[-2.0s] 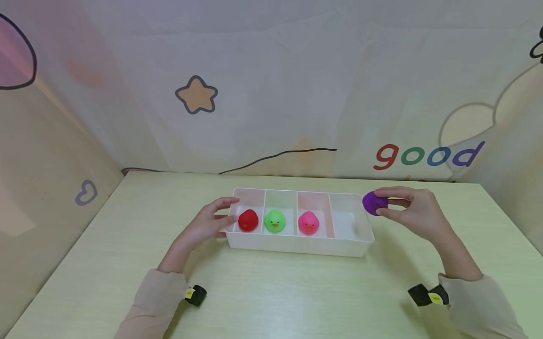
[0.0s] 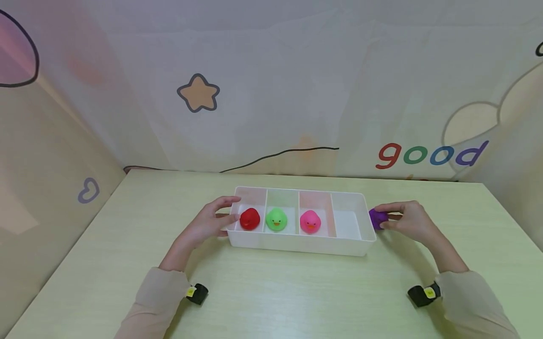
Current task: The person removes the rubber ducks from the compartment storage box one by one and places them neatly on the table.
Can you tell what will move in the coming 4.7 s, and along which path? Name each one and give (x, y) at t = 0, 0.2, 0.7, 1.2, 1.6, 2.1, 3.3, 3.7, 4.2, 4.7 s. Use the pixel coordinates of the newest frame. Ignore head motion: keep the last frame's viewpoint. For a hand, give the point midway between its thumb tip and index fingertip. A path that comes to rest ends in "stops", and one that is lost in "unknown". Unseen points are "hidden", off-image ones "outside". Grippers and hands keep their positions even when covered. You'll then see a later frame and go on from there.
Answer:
right hand: (374, 215) (374, 215) (375, 216) (374, 212) (373, 205) (356, 202) (309, 210) (304, 218) stops

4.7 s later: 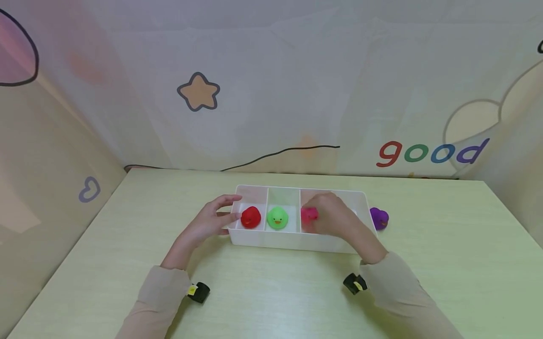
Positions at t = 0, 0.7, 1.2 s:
pink rubber duck: (310, 216) (318, 204) (335, 199)
right hand: (305, 217) (318, 202) (336, 196)

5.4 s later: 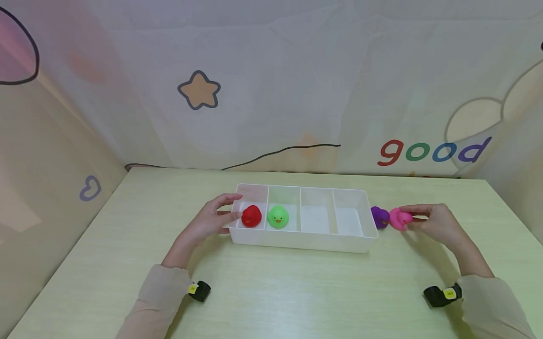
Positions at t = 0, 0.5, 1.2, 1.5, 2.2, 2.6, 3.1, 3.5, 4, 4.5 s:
right hand: (396, 214) (397, 211) (387, 199) (376, 199) (339, 201) (322, 202) (301, 202) (288, 203) (277, 207) (276, 212)

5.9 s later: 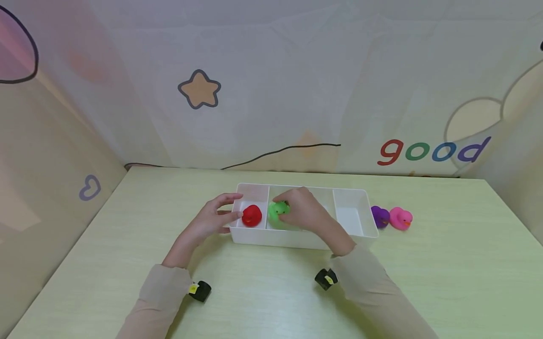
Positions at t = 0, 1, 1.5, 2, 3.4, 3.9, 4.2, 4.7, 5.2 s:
green rubber duck: (279, 210) (308, 195) (331, 195) (353, 198) (392, 218) (393, 229) (392, 232) (389, 238) (388, 239)
right hand: (280, 207) (310, 193) (331, 192) (352, 195) (389, 214) (390, 225) (387, 228) (385, 233) (384, 234)

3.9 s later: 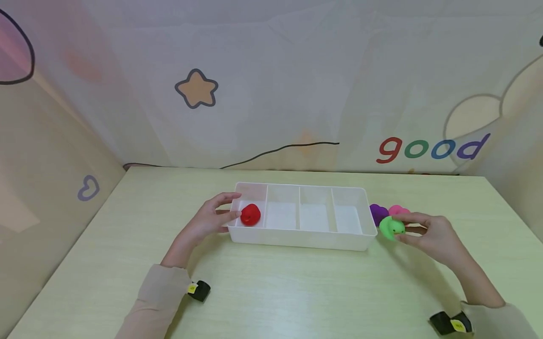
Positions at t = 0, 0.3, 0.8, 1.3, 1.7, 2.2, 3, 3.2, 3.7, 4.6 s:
green rubber duck: (391, 228) (390, 231) (388, 237) stops
right hand: (388, 223) (386, 227) (384, 232) (383, 233) (383, 233) (383, 229) (371, 210) (363, 209) (342, 205) (295, 204)

